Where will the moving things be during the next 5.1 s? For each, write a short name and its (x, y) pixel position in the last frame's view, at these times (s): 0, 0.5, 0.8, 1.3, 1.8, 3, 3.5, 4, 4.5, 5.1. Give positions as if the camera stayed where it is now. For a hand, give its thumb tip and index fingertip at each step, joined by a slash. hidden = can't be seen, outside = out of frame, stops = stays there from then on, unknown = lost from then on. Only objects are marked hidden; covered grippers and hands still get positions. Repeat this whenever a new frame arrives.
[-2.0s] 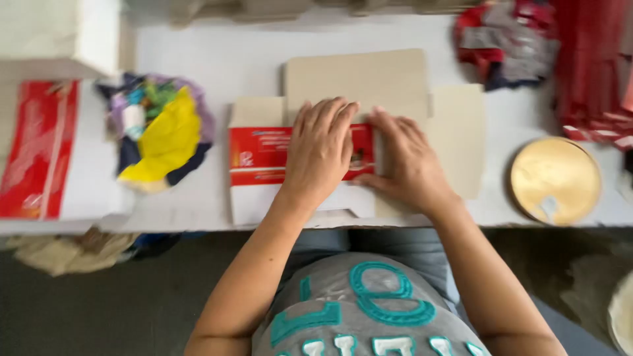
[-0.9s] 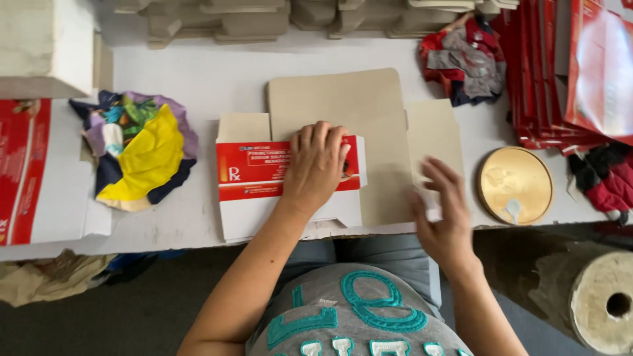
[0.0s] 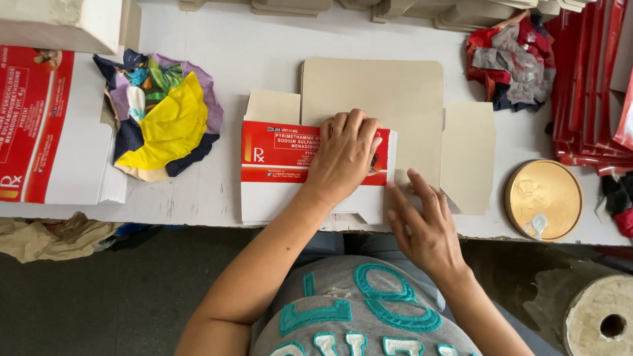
yellow and multicolored cloth pad: (160, 116) (160, 116) (160, 116) (160, 116) (160, 116) (160, 116) (160, 116) (152, 119) (335, 147) (332, 205)
red and white flat medicine carton: (358, 141) (357, 142) (359, 141) (358, 142) (347, 141) (343, 140) (343, 139) (344, 146) stops
left hand: (379, 140)/(374, 125) (379, 137)/(373, 125) (378, 137)/(374, 126) (378, 139)/(372, 126) (374, 139)/(370, 126) (378, 143)/(371, 128) (376, 143)/(370, 128) (201, 120)/(183, 100) (383, 170)/(387, 127) (371, 234)/(381, 221)
right hand: (394, 209)/(393, 183) (385, 208)/(392, 173) (395, 206)/(399, 175) (402, 162)/(401, 140) (470, 171)/(498, 131) (364, 198)/(407, 120) (364, 200)/(406, 122) (394, 166)/(407, 124) (401, 165)/(409, 121) (402, 163)/(408, 123)

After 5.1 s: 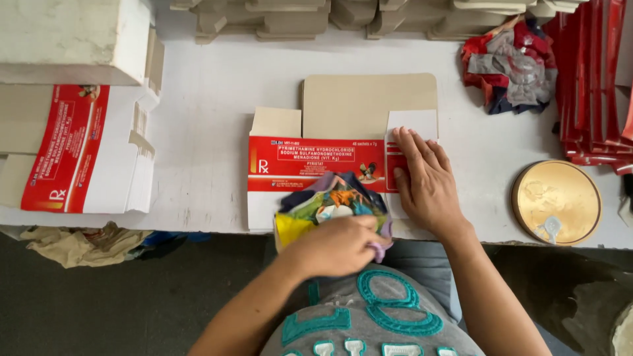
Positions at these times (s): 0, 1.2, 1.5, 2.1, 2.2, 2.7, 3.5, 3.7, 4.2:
yellow and multicolored cloth pad: (332, 213) (198, 128) stops
red and white flat medicine carton: (344, 155) (348, 156) (344, 157) (253, 160) hidden hidden hidden hidden hidden
red and white flat medicine carton: hidden hidden outside (361, 154) (359, 156) (351, 146) stops
left hand: (371, 240)/(382, 228) (394, 186)/(395, 141) (391, 188)/(392, 143) (266, 123)/(269, 95) (251, 116)/(257, 91) (293, 142)/(283, 128) (298, 139)/(287, 111) (315, 137)/(319, 109) (377, 146)/(363, 128)

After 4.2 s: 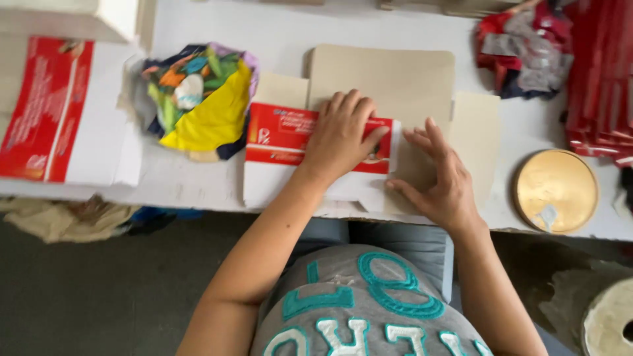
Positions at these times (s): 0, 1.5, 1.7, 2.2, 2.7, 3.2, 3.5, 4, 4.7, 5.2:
red and white flat medicine carton: (364, 132) (369, 135) (367, 134) (367, 134) (368, 134) (368, 134) (368, 135) (367, 135) (352, 141) (358, 129)
left hand: (387, 134)/(374, 115) (390, 130)/(380, 120) (389, 129)/(379, 119) (388, 129)/(378, 119) (389, 128)/(377, 120) (388, 128)/(375, 120) (387, 128)/(375, 121) (386, 128)/(377, 122) (378, 133)/(374, 127) (325, 129)/(314, 114)
right hand: (388, 196)/(430, 130) (396, 166)/(410, 126) (388, 167)/(403, 126) (381, 187)/(397, 143) (383, 212)/(397, 171) (382, 214)/(396, 174) (382, 214)/(396, 167) (469, 176)/(516, 137) (405, 158)/(416, 123) (370, 185)/(412, 115)

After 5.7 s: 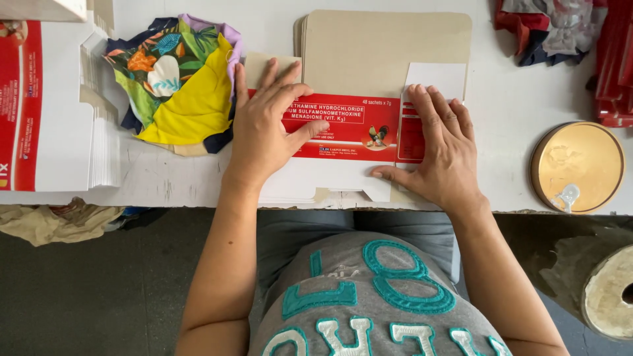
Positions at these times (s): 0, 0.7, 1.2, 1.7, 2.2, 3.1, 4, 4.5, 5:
yellow and multicolored cloth pad: (177, 84) (177, 84) (177, 84) (182, 89) (352, 134) (345, 213) (178, 81) stops
red and white flat medicine carton: (356, 111) (354, 113) (358, 111) (351, 122) (354, 125) (355, 111) (356, 104) (353, 111) (357, 115)
left hand: (329, 127)/(307, 96) (290, 92)/(281, 75) (273, 81)/(275, 71) (231, 89)/(216, 62) (375, 144)/(371, 97) (365, 212)/(366, 194) (306, 118)/(280, 75) (295, 123)/(278, 78) (280, 115)/(249, 64)
right hand: (369, 179)/(417, 89) (370, 177)/(419, 91) (371, 176)/(419, 91) (413, 144)/(423, 100) (416, 139)/(427, 94) (394, 140)/(422, 85) (370, 175)/(421, 84) (378, 174)/(428, 88) outside

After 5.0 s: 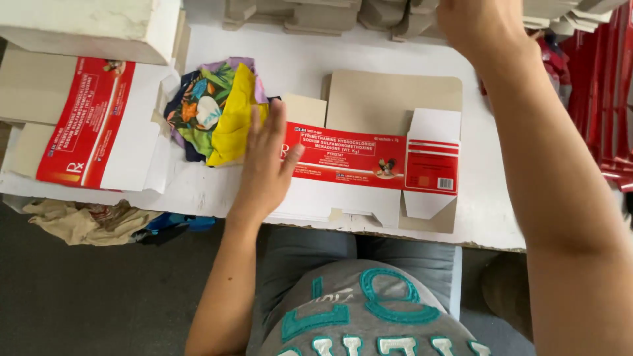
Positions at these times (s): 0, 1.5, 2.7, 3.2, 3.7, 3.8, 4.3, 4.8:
left hand: (302, 146)/(281, 104) (374, 147)/(372, 124) (407, 148)/(396, 132) (400, 153)/(393, 135) (399, 152)/(392, 135) stops
right hand: (463, 1)/(457, 5) (388, 197)/(420, 140) (488, 190)/(518, 159) (408, 176)/(413, 145) (401, 183)/(409, 148) (400, 183)/(410, 146) (396, 180)/(408, 143) (394, 230)/(403, 192)

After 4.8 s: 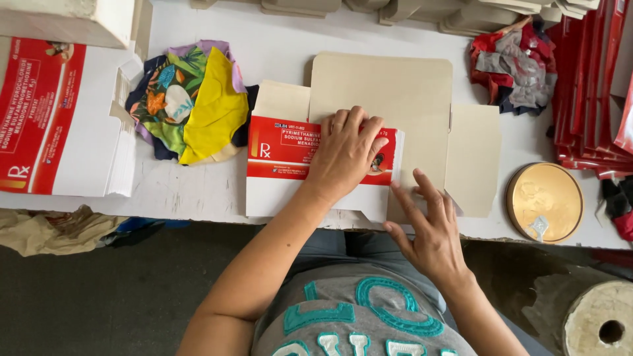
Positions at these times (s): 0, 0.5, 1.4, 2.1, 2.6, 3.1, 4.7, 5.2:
yellow and multicolored cloth pad: (191, 103) (191, 103) (191, 103) (191, 103) (334, 138) (343, 173) (182, 79) (182, 79)
red and white flat medicine carton: (366, 140) (364, 142) (355, 135) (362, 143) (368, 140) (370, 140) (360, 151) (261, 212)
left hand: (386, 142)/(377, 125) (381, 135)/(375, 126) (386, 147)/(375, 129) (293, 93)/(282, 70) (360, 158)/(360, 135) (389, 178)/(389, 150) (398, 184)/(398, 137) (383, 176)/(380, 142)
right hand: (384, 224)/(394, 184) (467, 193)/(504, 163) (370, 192)/(415, 125) (408, 165)/(418, 126) (409, 166)/(422, 125) (411, 167)/(426, 127) unknown

